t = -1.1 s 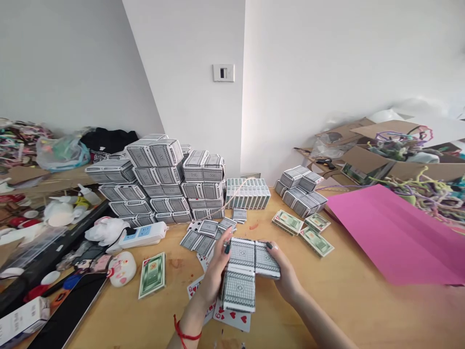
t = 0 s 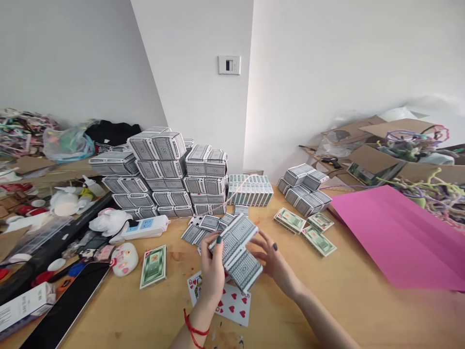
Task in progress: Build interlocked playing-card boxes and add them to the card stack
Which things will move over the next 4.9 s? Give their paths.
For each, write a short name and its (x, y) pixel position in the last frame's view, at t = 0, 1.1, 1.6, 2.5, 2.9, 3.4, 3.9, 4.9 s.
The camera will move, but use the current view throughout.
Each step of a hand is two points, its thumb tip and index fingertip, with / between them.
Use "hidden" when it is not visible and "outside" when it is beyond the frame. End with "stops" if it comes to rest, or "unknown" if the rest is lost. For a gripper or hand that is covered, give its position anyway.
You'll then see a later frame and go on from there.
L-shaped playing-card box module: (237, 251) (239, 268) (241, 265) (244, 253) (243, 253) (245, 258) (246, 255) (246, 250)
left hand: (222, 242)/(221, 239) (226, 244)/(226, 235) (226, 245)/(220, 238) (235, 261)/(238, 243) (233, 257)/(237, 255) (241, 273)/(238, 253) (241, 264)/(236, 248) (244, 254)/(242, 246)
right hand: (271, 245)/(258, 232) (258, 257)/(251, 257) (265, 249)/(257, 247) (264, 264)/(255, 251) (264, 260)/(254, 257) (256, 276)/(253, 253) (257, 268)/(259, 239) (257, 257)/(258, 236)

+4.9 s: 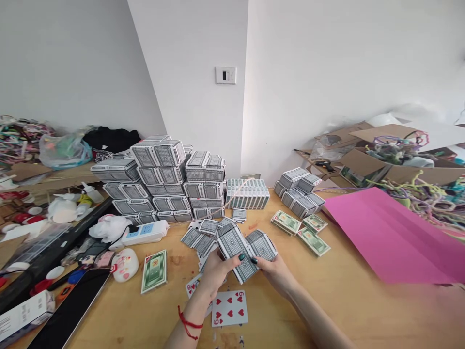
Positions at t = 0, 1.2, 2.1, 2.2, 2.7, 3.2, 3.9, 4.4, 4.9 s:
L-shaped playing-card box module: (245, 252) (250, 261) (248, 273) (247, 274) (250, 246) (252, 271) (254, 263) (255, 268) (256, 267)
left hand: (244, 255)/(241, 248) (239, 256)/(238, 233) (236, 251)/(243, 250) (237, 251)/(242, 256) (233, 247)/(232, 232) (238, 253)/(242, 246) (241, 263)/(232, 237) (249, 270)/(234, 249) (233, 248)/(235, 247)
right hand: (256, 259)/(256, 239) (268, 243)/(259, 232) (263, 247)/(259, 253) (262, 248)/(261, 257) (273, 243)/(267, 246) (258, 257)/(250, 248) (266, 244)/(259, 234) (262, 248)/(251, 248) (265, 249)/(258, 242)

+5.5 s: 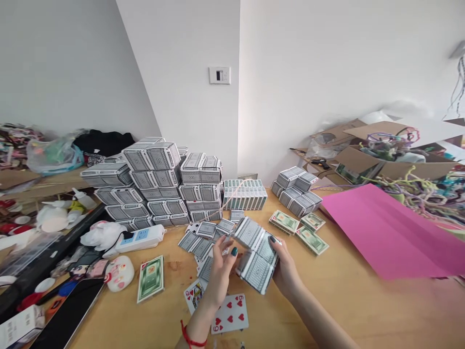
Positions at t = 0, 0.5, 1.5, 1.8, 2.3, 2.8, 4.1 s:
L-shaped playing-card box module: (256, 252) (248, 249) (251, 261) (240, 260) (242, 259) (241, 260) (247, 267)
left hand: (231, 249)/(226, 237) (229, 251)/(232, 237) (235, 256)/(236, 248) (212, 242)/(206, 232) (232, 249)/(219, 230) (231, 249)/(221, 231) (229, 255)/(230, 233)
right hand: (273, 240)/(271, 242) (266, 249)/(263, 235) (265, 250)/(257, 239) (264, 254)/(257, 241) (259, 260)/(257, 234) (256, 262)/(256, 249) (264, 252)/(261, 237)

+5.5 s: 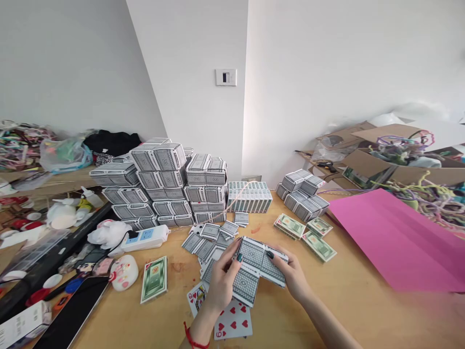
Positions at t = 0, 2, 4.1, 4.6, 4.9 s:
L-shaped playing-card box module: (254, 268) (269, 277) stops
small interlocked playing-card box module: (303, 181) hidden (203, 151) (204, 151) (203, 157)
left hand: (239, 259)/(241, 241) (217, 215)/(226, 206) (221, 178)/(223, 167) (222, 174)/(219, 162) (214, 208)/(224, 200)

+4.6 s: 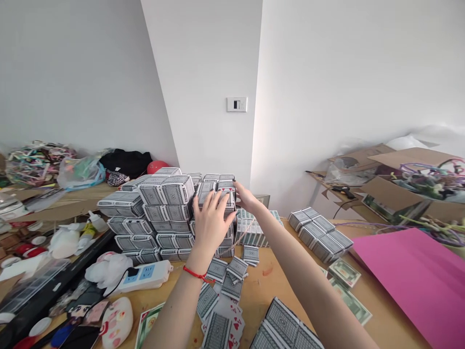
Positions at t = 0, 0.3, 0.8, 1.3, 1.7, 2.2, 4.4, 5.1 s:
small interlocked playing-card box module: (217, 190) (212, 198) stops
square four-block playing-card box module: (325, 238) (325, 238) (328, 250) (307, 348) (180, 307) (94, 268) (181, 167) (182, 172)
large interlocked playing-card box module: (166, 188) (166, 188) (166, 188) (166, 188) (166, 188) (163, 190) (239, 170) (228, 174)
left hand: (234, 211)/(232, 196) (226, 256)/(237, 247) (235, 305)/(247, 301) (275, 337)/(259, 295) (177, 311)/(142, 285) (77, 286)/(79, 264) (180, 168)/(176, 163) (177, 171)/(177, 165)
right hand: (233, 182)/(230, 185) (270, 204)/(280, 193) (309, 251)/(310, 236) (293, 261)/(295, 250) (237, 244)/(236, 235) (172, 203)/(179, 171) (257, 183)/(249, 175) (246, 188)/(239, 180)

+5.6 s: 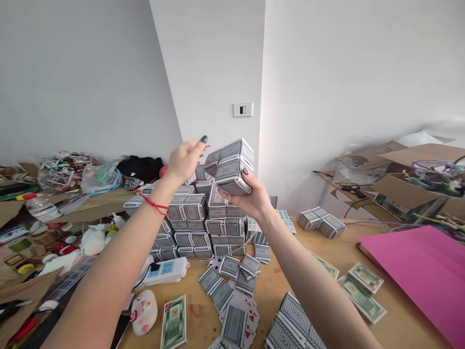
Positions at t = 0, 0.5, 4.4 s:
square four-block playing-card box module: (199, 174) (196, 174) (165, 185)
large interlocked playing-card box module: (231, 166) (252, 163) (240, 286)
left hand: (201, 144)/(204, 149) (191, 176)/(188, 169) (192, 220)/(203, 197)
right hand: (244, 174)/(238, 170) (261, 175)/(254, 169) (266, 320)/(235, 276)

